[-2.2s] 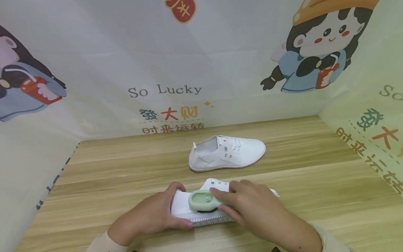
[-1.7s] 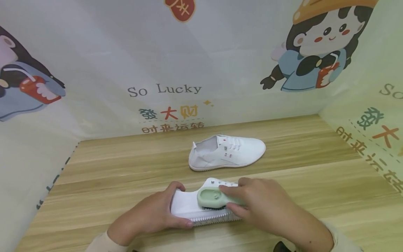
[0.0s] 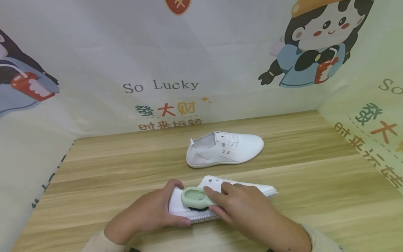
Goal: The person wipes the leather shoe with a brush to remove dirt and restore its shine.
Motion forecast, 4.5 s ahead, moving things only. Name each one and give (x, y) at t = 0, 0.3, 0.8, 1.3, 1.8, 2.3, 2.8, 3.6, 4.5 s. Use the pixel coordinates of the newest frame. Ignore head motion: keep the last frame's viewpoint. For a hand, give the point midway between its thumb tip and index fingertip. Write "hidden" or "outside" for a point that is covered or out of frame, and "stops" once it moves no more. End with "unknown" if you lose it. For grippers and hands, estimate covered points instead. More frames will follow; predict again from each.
white leather shoe: (218, 196) (218, 195) (218, 196) (215, 196) (207, 190) (202, 180) (205, 194) (205, 200) (209, 192)
light green shoe brush: (209, 200) (203, 202) (208, 203) (219, 202) (231, 192) (244, 176) (251, 181) (252, 196) (255, 189)
left hand: (184, 198) (184, 198) (184, 199) (183, 204) (178, 195) (170, 187) (171, 201) (169, 201) (176, 199)
right hand: (202, 194) (197, 196) (201, 196) (211, 197) (224, 186) (234, 171) (241, 173) (237, 186) (243, 183)

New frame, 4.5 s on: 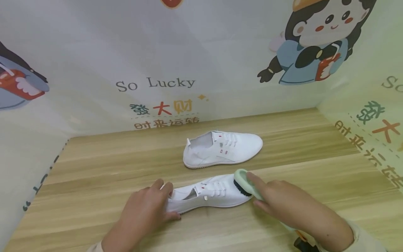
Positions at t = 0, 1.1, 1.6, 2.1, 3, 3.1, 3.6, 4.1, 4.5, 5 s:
light green shoe brush: (254, 190) (259, 187) (251, 186) (258, 186) (257, 183) (258, 184) (253, 186) (257, 178) (259, 176) (259, 175)
left hand: (172, 201) (172, 191) (169, 197) (169, 199) (170, 199) (170, 198) (170, 199) (168, 193) (166, 186) (169, 183)
right hand: (242, 184) (245, 181) (239, 180) (244, 180) (245, 177) (246, 177) (241, 180) (245, 171) stops

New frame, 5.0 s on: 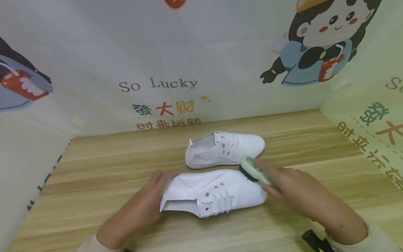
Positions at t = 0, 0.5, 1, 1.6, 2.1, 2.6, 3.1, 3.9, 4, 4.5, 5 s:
white leather shoe: (211, 193) (213, 198) (211, 201) (211, 202) (211, 202) (211, 203) (210, 203) (207, 208) (207, 209) (208, 208) (211, 204)
light green shoe brush: (261, 176) (257, 179) (253, 185) (243, 185) (239, 187) (235, 186) (228, 187) (191, 194) (189, 194) (198, 202) (221, 206)
right hand: (249, 170) (244, 173) (240, 182) (229, 184) (226, 185) (222, 185) (216, 186) (183, 191) (180, 191) (187, 193) (209, 196)

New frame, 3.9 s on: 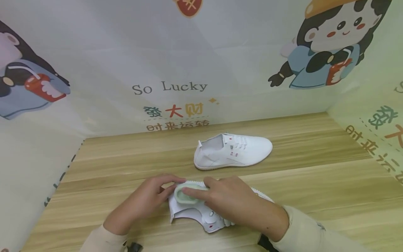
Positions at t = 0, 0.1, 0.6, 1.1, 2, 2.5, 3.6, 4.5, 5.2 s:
white leather shoe: (215, 208) (215, 209) (217, 207) (219, 204) (218, 204) (219, 204) (219, 204) (220, 198) (171, 205)
light green shoe brush: (201, 193) (199, 193) (207, 201) (230, 205) (249, 205) (227, 202) (226, 205) (274, 190) (274, 190)
left hand: (178, 180) (178, 180) (178, 181) (179, 181) (179, 180) (179, 180) (178, 180) (187, 184) (138, 198)
right hand: (193, 190) (190, 190) (197, 193) (218, 195) (236, 196) (214, 194) (214, 196) (260, 181) (264, 185)

